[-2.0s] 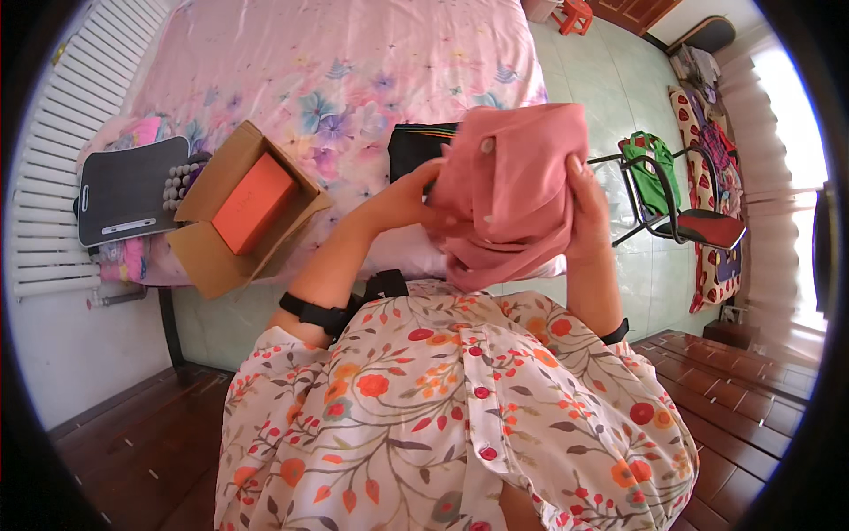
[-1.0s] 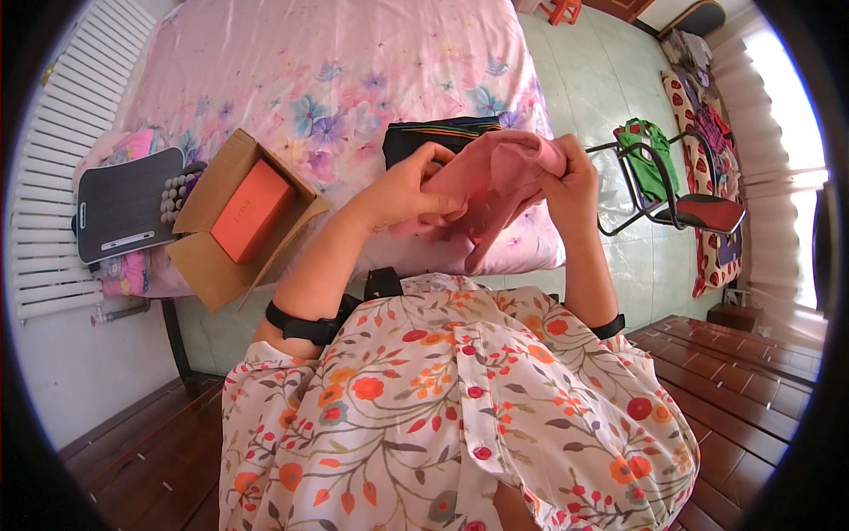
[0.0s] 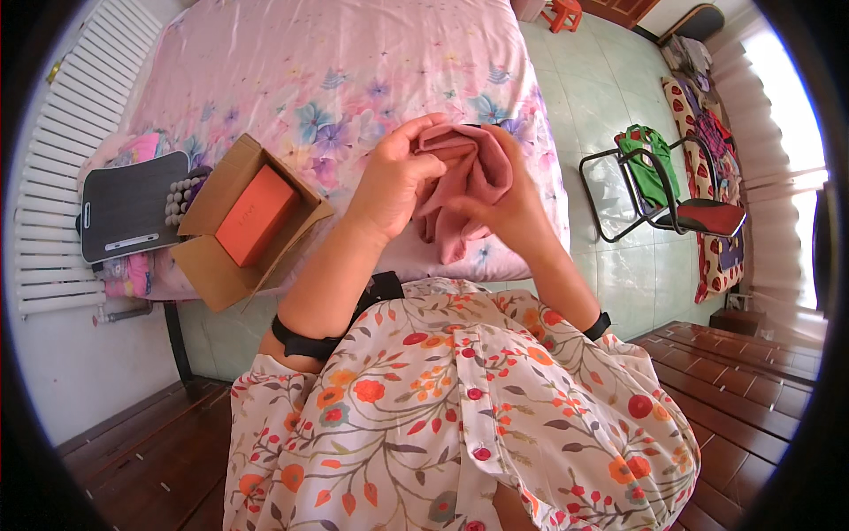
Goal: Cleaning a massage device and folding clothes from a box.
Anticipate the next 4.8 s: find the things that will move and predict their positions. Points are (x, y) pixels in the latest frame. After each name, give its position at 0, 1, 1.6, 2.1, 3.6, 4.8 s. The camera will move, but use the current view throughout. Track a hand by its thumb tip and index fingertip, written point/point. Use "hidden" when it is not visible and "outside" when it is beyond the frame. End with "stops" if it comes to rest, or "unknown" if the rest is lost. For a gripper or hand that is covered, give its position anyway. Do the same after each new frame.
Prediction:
pink garment: (460, 186) (497, 181) (454, 170) (424, 176) (476, 153) (447, 160)
left hand: (439, 155)/(448, 118) (472, 169)/(473, 144) (463, 137)/(461, 134) (431, 147)/(430, 141) (441, 177)/(450, 153) (373, 146)/(367, 137)
right hand: (461, 186)/(486, 134) (547, 153)/(539, 119) (468, 164)/(477, 112) (461, 194)/(465, 115) (516, 128)/(522, 101) (540, 119)/(538, 93)

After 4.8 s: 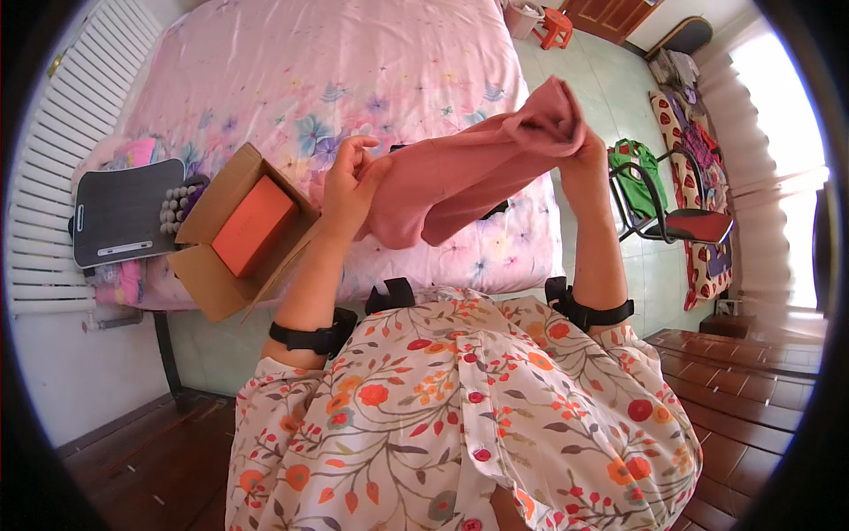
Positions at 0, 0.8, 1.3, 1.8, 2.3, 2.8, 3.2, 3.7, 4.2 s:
pink garment: (458, 175) (418, 290) (496, 274) (485, 224) (393, 262) (396, 204) (440, 212) (438, 203) (427, 169)
left hand: (385, 159)/(379, 151) (349, 176)/(359, 176) (434, 271)/(449, 250) (394, 286)/(403, 289) (417, 295)/(431, 295) (404, 178)/(426, 191) (408, 208)/(417, 204) (441, 184)/(443, 182) (392, 125)/(391, 125)
right hand: (544, 137)/(543, 113) (488, 353)/(437, 335) (520, 280)/(477, 197) (550, 159)/(546, 111) (434, 215)/(411, 228) (428, 214)/(418, 202) (468, 199)/(477, 180) (458, 218)/(450, 198) (443, 167)/(434, 169)

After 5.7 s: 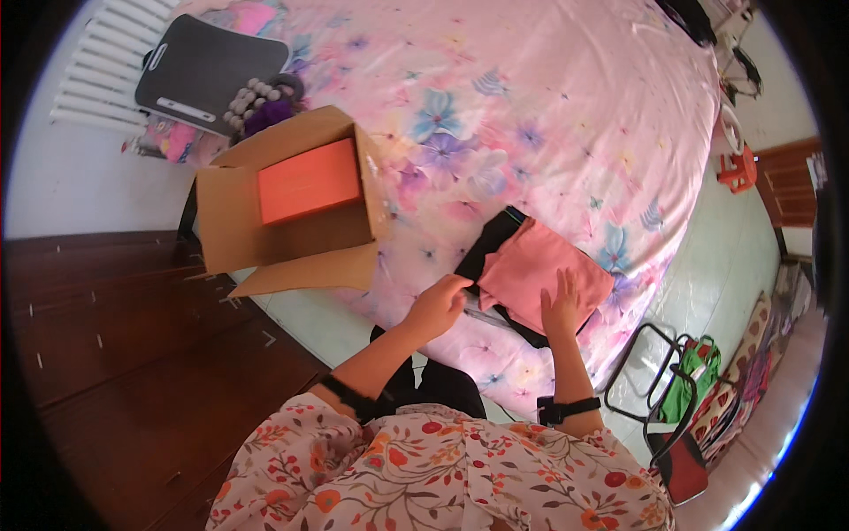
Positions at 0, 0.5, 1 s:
left hand: (461, 299)/(467, 279) (222, 268)/(214, 257) (237, 240)/(236, 227)
right hand: (541, 292)/(558, 269) (394, 258)/(398, 241) (309, 256)/(313, 246)

